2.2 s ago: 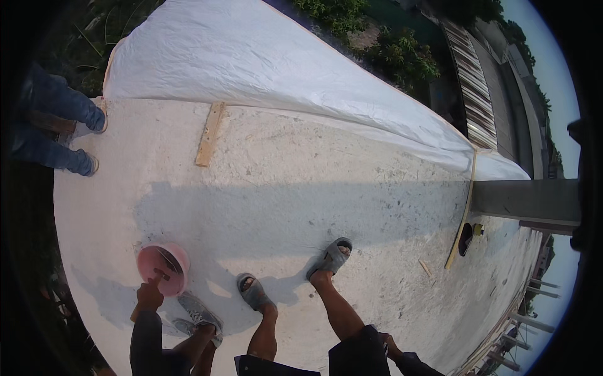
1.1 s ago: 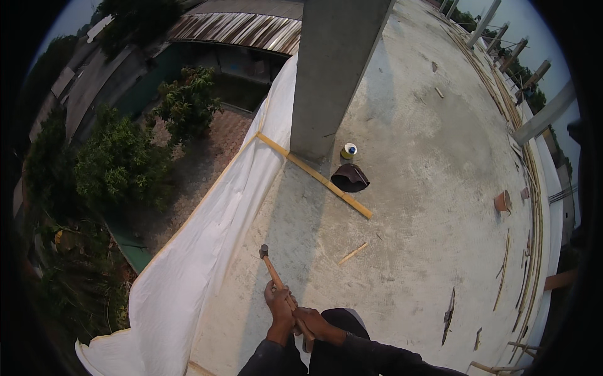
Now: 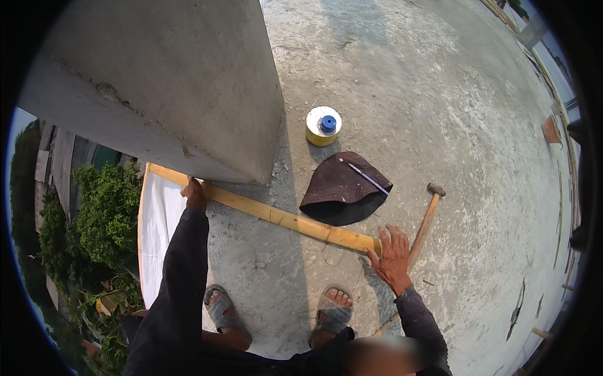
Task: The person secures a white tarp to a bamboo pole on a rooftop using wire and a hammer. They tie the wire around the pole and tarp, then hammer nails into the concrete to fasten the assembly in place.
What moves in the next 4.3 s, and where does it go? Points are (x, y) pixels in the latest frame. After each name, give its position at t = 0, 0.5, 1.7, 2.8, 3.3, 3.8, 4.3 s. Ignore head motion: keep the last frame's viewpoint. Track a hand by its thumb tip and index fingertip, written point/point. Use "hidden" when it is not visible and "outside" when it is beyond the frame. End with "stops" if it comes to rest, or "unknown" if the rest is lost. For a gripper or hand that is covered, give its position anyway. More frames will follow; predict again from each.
long split bamboo pole: (264, 211) (198, 211) (126, 166) (112, 156) (120, 164) (143, 153) (125, 144)
white tarp: (162, 221) (119, 221) (106, 204) (106, 217) (107, 217) (123, 219) (115, 213)
left hand: (191, 176)/(191, 182) (132, 166)/(136, 177) (63, 143)/(64, 149) (40, 135)/(43, 144) (45, 141)/(44, 148) (46, 134)/(47, 141) (42, 130)/(46, 135)
right hand: (374, 251)/(387, 234) (342, 261)/(352, 254) (277, 193)/(290, 189) (276, 190)/(291, 186) (278, 191)/(292, 189) (270, 212)/(276, 209) (271, 209)/(280, 204)

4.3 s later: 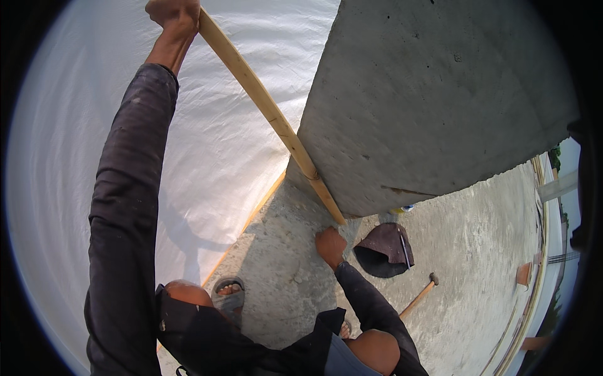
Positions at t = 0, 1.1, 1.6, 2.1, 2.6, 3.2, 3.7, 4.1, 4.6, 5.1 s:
long split bamboo pole: (256, 92) (244, 62) (241, 65) (224, 45) (246, 72) (279, 106) (270, 100) (250, 86) (268, 93) (266, 93)
white tarp: (184, 146) (190, 112) (156, 104) (123, 90) (153, 98) (145, 149) (157, 133) (141, 124) (154, 127) (158, 124)
left hand: outside outside (237, 176)/(245, 175) (261, 141)/(266, 127) (273, 192)/(277, 192) (314, 189)/(314, 194) (309, 180)/(307, 187) (270, 194)/(270, 199) (302, 193)/(300, 197) (315, 185)/(304, 194)
right hand: (320, 235)/(326, 235) (275, 141)/(280, 137) (269, 142)/(281, 141) (269, 144)/(268, 135) (260, 141)/(247, 129) (271, 143)/(249, 130) (265, 146)/(265, 140) (262, 142)/(260, 135) (268, 143)/(266, 138) (267, 144)/(264, 137)

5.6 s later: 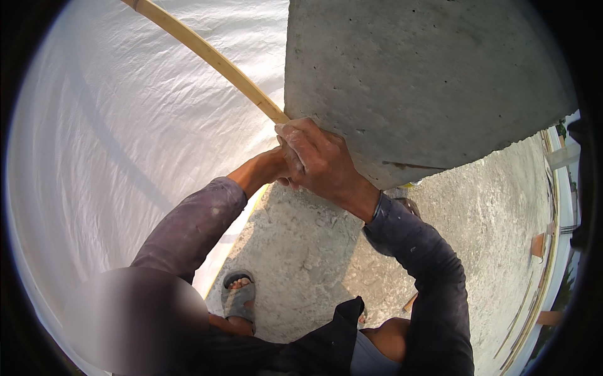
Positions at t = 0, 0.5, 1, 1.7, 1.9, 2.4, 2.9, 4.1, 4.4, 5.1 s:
wooden-handled hammer: (411, 302) (411, 302) (411, 302) (432, 283) (439, 282) (346, 273) (344, 228) (347, 226) (347, 233) (372, 210)
long split bamboo pole: (243, 83) (238, 89) (242, 89) (251, 95) (250, 94) (249, 94) (247, 95) (244, 102) (247, 107) (245, 112)
white tarp: (146, 118) (145, 112) (146, 116) (152, 120) (152, 122) (150, 121) (148, 122) (158, 127) stops
left hand: (309, 169)/(303, 177) (304, 167)/(301, 170) (306, 171)/(303, 173) (306, 168)/(304, 171) (308, 168)/(305, 169) (306, 164)/(304, 167) (306, 163)/(304, 164) (310, 164)/(305, 158) (309, 163)/(305, 155) (307, 164)/(302, 162)
right hand: (284, 160)/(288, 151) (343, 203)/(354, 204) (369, 220)/(377, 218) (419, 294)/(419, 298) (425, 296)/(423, 304) (351, 278)/(359, 269) (336, 245)/(356, 237) (336, 247)/(358, 240) (344, 245)/(364, 239) (378, 218)/(381, 213)

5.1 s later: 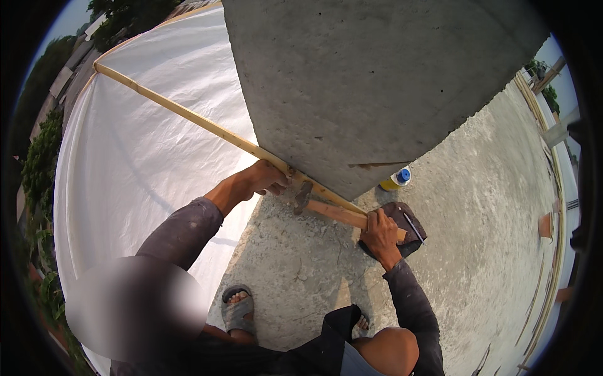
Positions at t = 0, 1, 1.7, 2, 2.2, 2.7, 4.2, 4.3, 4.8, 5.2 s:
wooden-handled hammer: (345, 216) (317, 218) (310, 216) (312, 219) (314, 219) (317, 244) (312, 247) (307, 243) (327, 225) (324, 228)
long split bamboo pole: (224, 134) (220, 135) (216, 127) (220, 120) (225, 121) (228, 120) (235, 123) stops
white tarp: (151, 155) (141, 153) (130, 151) (123, 161) (126, 172) (123, 175) (124, 183) (123, 180) (128, 179) (123, 184)
left hand: (287, 177)/(284, 176) (187, 100)/(186, 105) (192, 87)/(190, 91) (193, 85)/(187, 93) (196, 86)/(192, 91) (199, 84)/(197, 89) (201, 77)/(197, 83) stops
right hand: (368, 223)/(370, 218) (338, 223)/(339, 213) (325, 227)/(330, 211) (329, 229)/(334, 211) (331, 229)/(335, 212) (328, 257)/(338, 238) (319, 261)/(322, 236) (322, 268)/(321, 243) (334, 265)/(335, 240) (338, 252)/(343, 228)

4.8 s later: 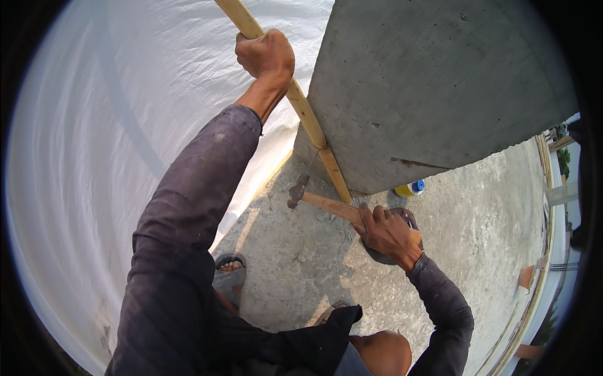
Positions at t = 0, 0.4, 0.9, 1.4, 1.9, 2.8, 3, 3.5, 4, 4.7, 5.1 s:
wooden-handled hammer: (346, 211) (342, 214) (348, 201) (326, 244) (325, 231) (325, 230) (341, 200) (335, 212) (320, 227) (321, 236) (344, 196)
white tarp: (155, 113) (149, 116) (151, 119) (153, 111) (150, 115) (154, 115) (156, 119) (157, 107) (155, 106) (156, 104) (163, 101)
right hand: (344, 252)/(349, 228) (350, 240)/(360, 218) (346, 241)/(359, 222) (341, 238)/(355, 220) (340, 237)/(356, 224) (335, 234)/(355, 225) (343, 225)/(363, 218) (334, 237)/(354, 227) (331, 236)/(353, 225) (334, 230)/(356, 223) (340, 224)/(358, 224)

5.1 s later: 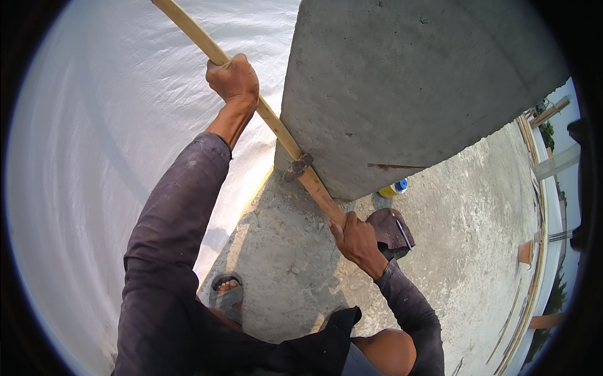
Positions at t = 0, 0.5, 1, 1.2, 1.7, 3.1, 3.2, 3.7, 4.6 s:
wooden-handled hammer: (328, 205) (310, 285) (331, 288) (333, 280) (324, 236) (293, 241) (313, 214) (321, 311) (322, 328)
long split bamboo pole: (262, 107) (254, 104) (255, 101) (250, 98) (219, 64) (236, 83) (236, 83) (253, 121) (253, 121)
white tarp: (141, 132) (161, 123) (174, 130) (160, 124) (75, 132) (118, 119) (121, 114) (278, 162) (278, 162)
left hand: (237, 60)/(232, 61) (235, 54)/(229, 58) (224, 32)/(209, 45) (219, 31)/(211, 44) (218, 32)/(214, 43) (211, 36)/(210, 44) (211, 35)/(209, 43) (206, 61)/(195, 69) (314, 192)/(298, 195)
right hand: (327, 233)/(345, 230) (314, 299)/(325, 290) (331, 302)/(341, 293) (335, 293)/(345, 282) (328, 253)/(342, 241) (300, 246)/(318, 238) (304, 241)/(322, 236) (321, 321)/(332, 315) (317, 339)/(328, 338)

